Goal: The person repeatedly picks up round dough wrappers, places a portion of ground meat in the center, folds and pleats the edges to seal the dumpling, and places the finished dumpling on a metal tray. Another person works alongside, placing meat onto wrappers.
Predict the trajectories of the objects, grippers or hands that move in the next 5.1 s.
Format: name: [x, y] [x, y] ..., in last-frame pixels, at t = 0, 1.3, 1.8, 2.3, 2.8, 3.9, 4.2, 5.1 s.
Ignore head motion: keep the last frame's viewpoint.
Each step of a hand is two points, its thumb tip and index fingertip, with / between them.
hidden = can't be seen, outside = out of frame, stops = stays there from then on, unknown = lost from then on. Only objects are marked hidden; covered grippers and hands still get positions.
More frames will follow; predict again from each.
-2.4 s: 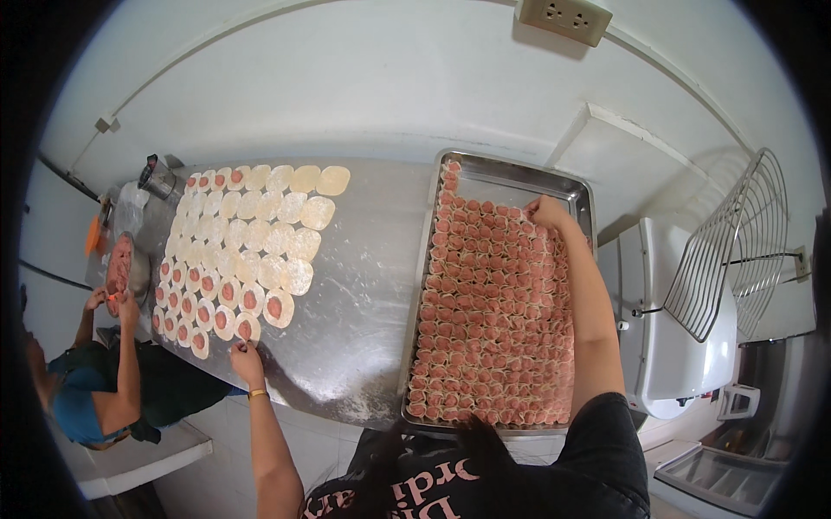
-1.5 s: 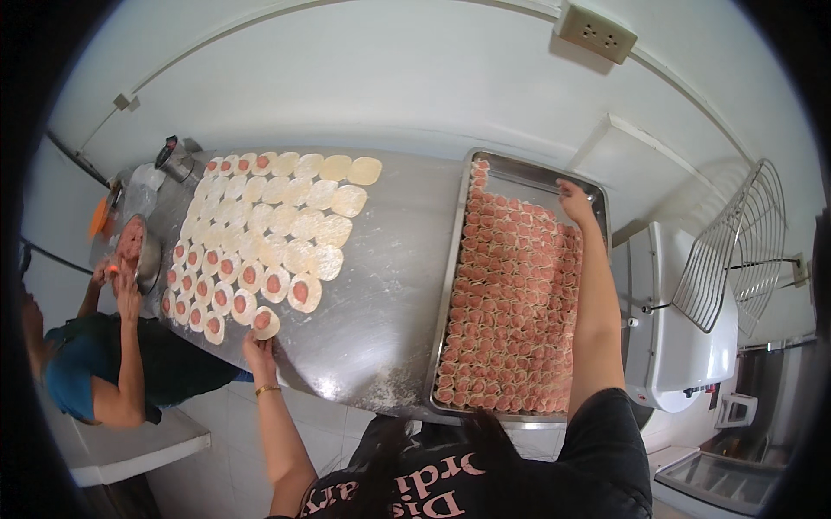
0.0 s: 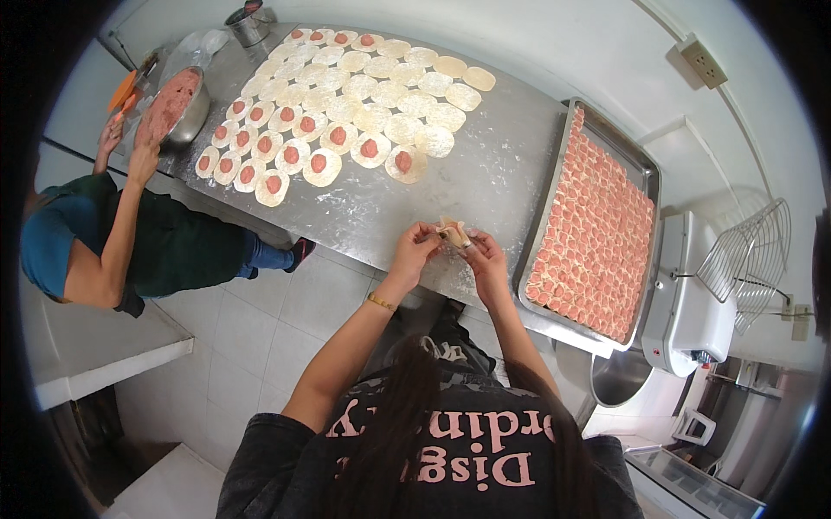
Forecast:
dumpling wrapper with meat filling: [453, 234] [452, 260] [454, 261] [458, 262] [461, 263] [503, 244] [636, 185] [619, 176]
dumpling wrapper with meat filling: [273, 186] [273, 186] [273, 186] [273, 186] [273, 186] [270, 187] [276, 203] [330, 219]
left hand: [439, 238]/[440, 232] [452, 270]/[450, 255] [451, 271]/[449, 256] [452, 270]/[448, 257] [455, 267]/[453, 254] [269, 202]/[262, 209] [272, 216]/[268, 219] [315, 229]/[311, 231]
right hand: [467, 245]/[466, 234] [466, 266]/[460, 248] [462, 265]/[457, 249] [469, 264]/[465, 248] [474, 270]/[467, 251] [502, 253]/[500, 234] [632, 190]/[639, 178] [621, 182]/[614, 175]

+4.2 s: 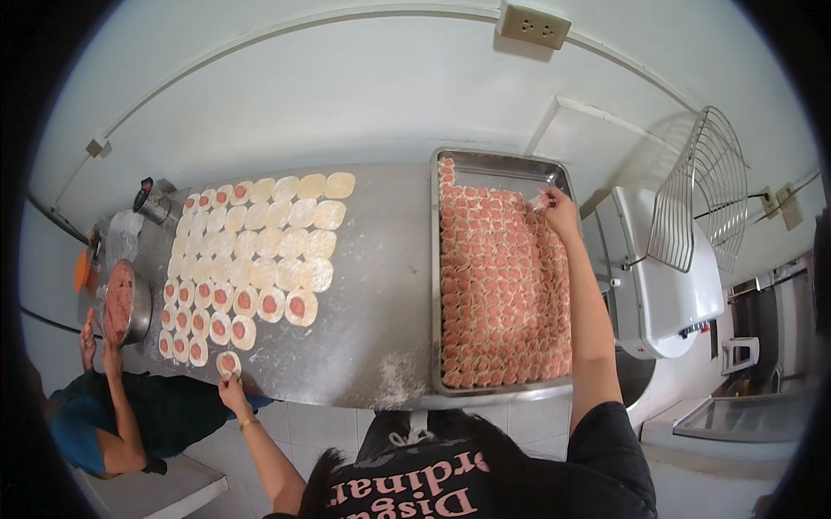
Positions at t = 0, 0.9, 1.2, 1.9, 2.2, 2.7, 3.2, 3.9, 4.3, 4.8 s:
dumpling wrapper with meat filling: [229, 365] [268, 371] [264, 375] [288, 358] [334, 355] [347, 366] [342, 366] [355, 374] [364, 379] [367, 382]
left hand: [232, 374]/[231, 377] [262, 381]/[261, 382] [256, 383]/[257, 380] [286, 361]/[287, 349] [336, 353]/[337, 337] [341, 362]/[344, 350] [345, 362]/[344, 355] [363, 374]/[356, 364] [375, 382]/[368, 370] [381, 384]/[370, 375]
right hand: [536, 210]/[539, 192] [529, 203]/[519, 199] [531, 198]/[521, 194] [442, 243]/[431, 233] [364, 338]/[359, 336] [374, 356]/[368, 345] [367, 357]/[365, 348] [383, 371]/[379, 354] [389, 369]/[376, 359] [390, 375]/[377, 363]

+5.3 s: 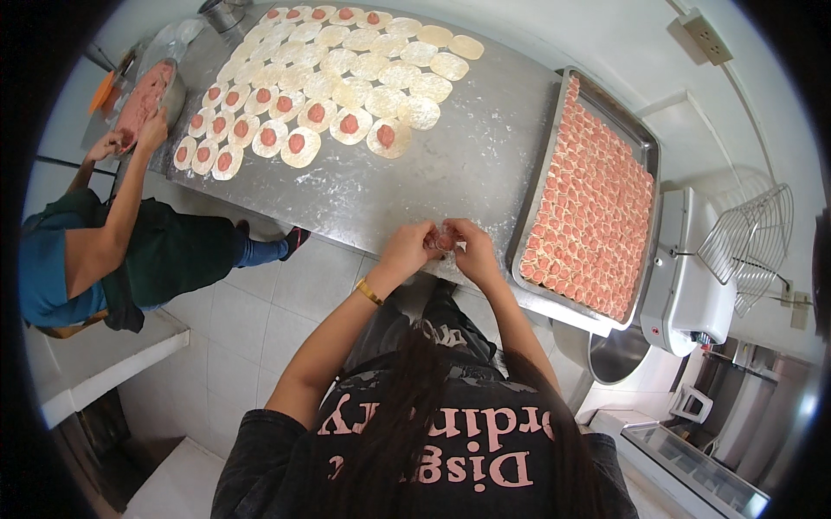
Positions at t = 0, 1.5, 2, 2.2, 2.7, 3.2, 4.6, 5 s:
dumpling wrapper with meat filling: [444, 239] [470, 238] [644, 159] [628, 149] [621, 153] [624, 153] hidden hidden
dumpling wrapper with meat filling: [299, 145] [299, 145] [301, 170] [313, 187] [316, 191] [317, 191] [410, 207] [413, 213]
left hand: [439, 252]/[434, 236] [294, 182]/[282, 182] [293, 187]/[285, 194] [303, 206]/[294, 213] [307, 210]/[295, 216] [307, 210]/[297, 218] [390, 210]/[400, 194] [403, 213]/[405, 203]
right hand: [454, 244]/[447, 228] [469, 244]/[468, 227] [638, 164]/[642, 155] [628, 154]/[628, 150] [623, 156]/[618, 150] [626, 157]/[620, 154] [426, 213]/[423, 206] [427, 220]/[425, 209]

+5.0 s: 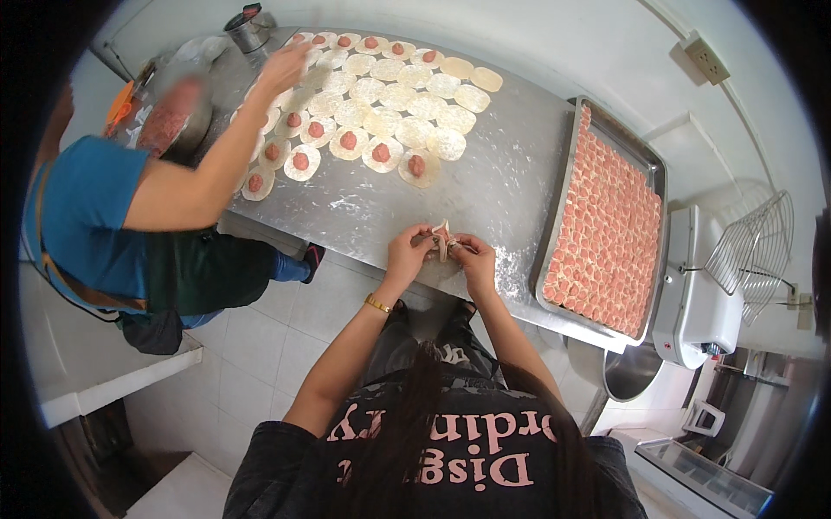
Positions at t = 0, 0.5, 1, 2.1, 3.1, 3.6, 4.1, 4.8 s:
dumpling wrapper with meat filling: [443, 240] [449, 240] [457, 254] [461, 264] [465, 263] [468, 264] [468, 261] [475, 253]
left hand: [431, 240]/[433, 230] [435, 249]/[434, 233] [448, 262]/[446, 253] [455, 272]/[449, 258] [454, 274]/[453, 260] [458, 271]/[455, 258] [443, 263]/[439, 251] [252, 200]/[248, 204]
right hand: [454, 247]/[452, 236] [463, 251]/[461, 240] [465, 268]/[466, 249] [476, 266]/[468, 255] [475, 265]/[468, 246] [478, 266]/[474, 250] [471, 266]/[471, 248] [478, 260]/[479, 243]

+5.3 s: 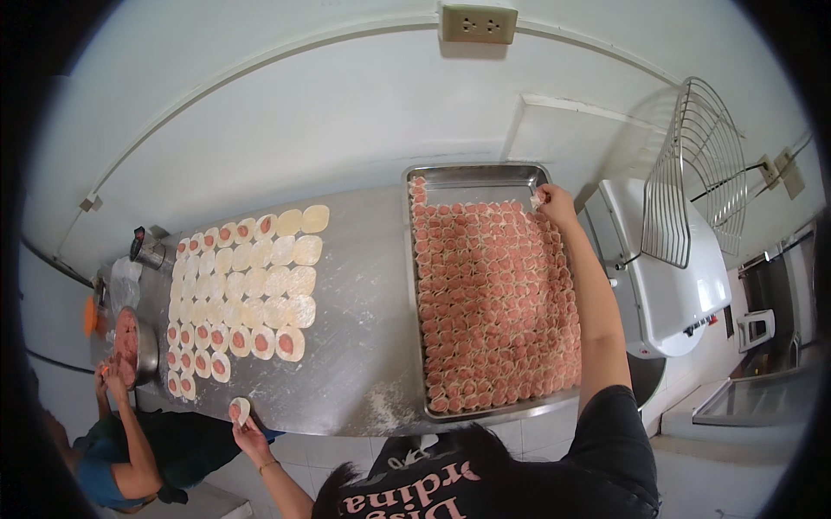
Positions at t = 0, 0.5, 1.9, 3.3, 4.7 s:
dumpling wrapper with meat filling: [539, 199] [523, 207] hidden hidden hidden
dumpling wrapper with meat filling: [239, 411] [257, 406] [297, 368] [339, 393] [363, 408]
left hand: [232, 420]/[230, 406] [247, 423]/[247, 410] [290, 383]/[291, 363] [344, 391]/[342, 386] [375, 404]/[364, 399]
right hand: [537, 205]/[537, 194] [529, 208]/[520, 203] [479, 216]/[473, 203] [367, 390]/[366, 379] [386, 397]/[377, 388]

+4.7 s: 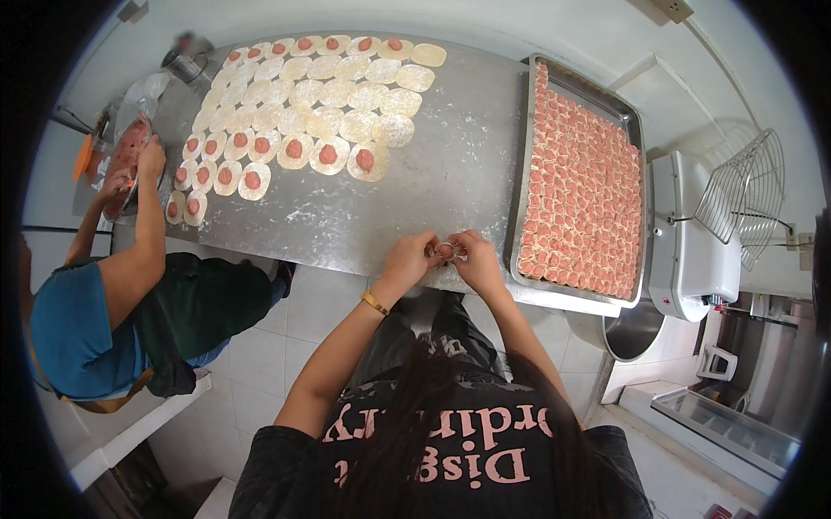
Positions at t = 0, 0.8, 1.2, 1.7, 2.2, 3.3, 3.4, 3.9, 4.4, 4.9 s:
dumpling wrapper with meat filling: [447, 250] [447, 248] [449, 249] [452, 245] [451, 247] [466, 239] [507, 213] [626, 134] [613, 135] [617, 140]
dumpling wrapper with meat filling: [253, 180] [253, 180] [253, 180] [253, 180] [253, 180] [253, 180] [252, 181] [291, 225] [323, 206] [333, 205]
left hand: [444, 255]/[432, 247] [445, 254]/[435, 244] [446, 257]/[436, 248] [443, 260]/[439, 244] [443, 257]/[440, 243] [251, 200]/[242, 203] [248, 199]/[243, 203] [257, 249]/[261, 237] [278, 238]/[283, 227] [288, 240]/[293, 227]
right hand: [456, 251]/[451, 238] [458, 256]/[452, 237] [458, 255]/[452, 237] [459, 250]/[454, 233] [459, 249]/[453, 236] [469, 244]/[468, 227] [507, 223]/[509, 204] [624, 139]/[625, 131] [612, 140]/[610, 136] [619, 142]/[613, 136]

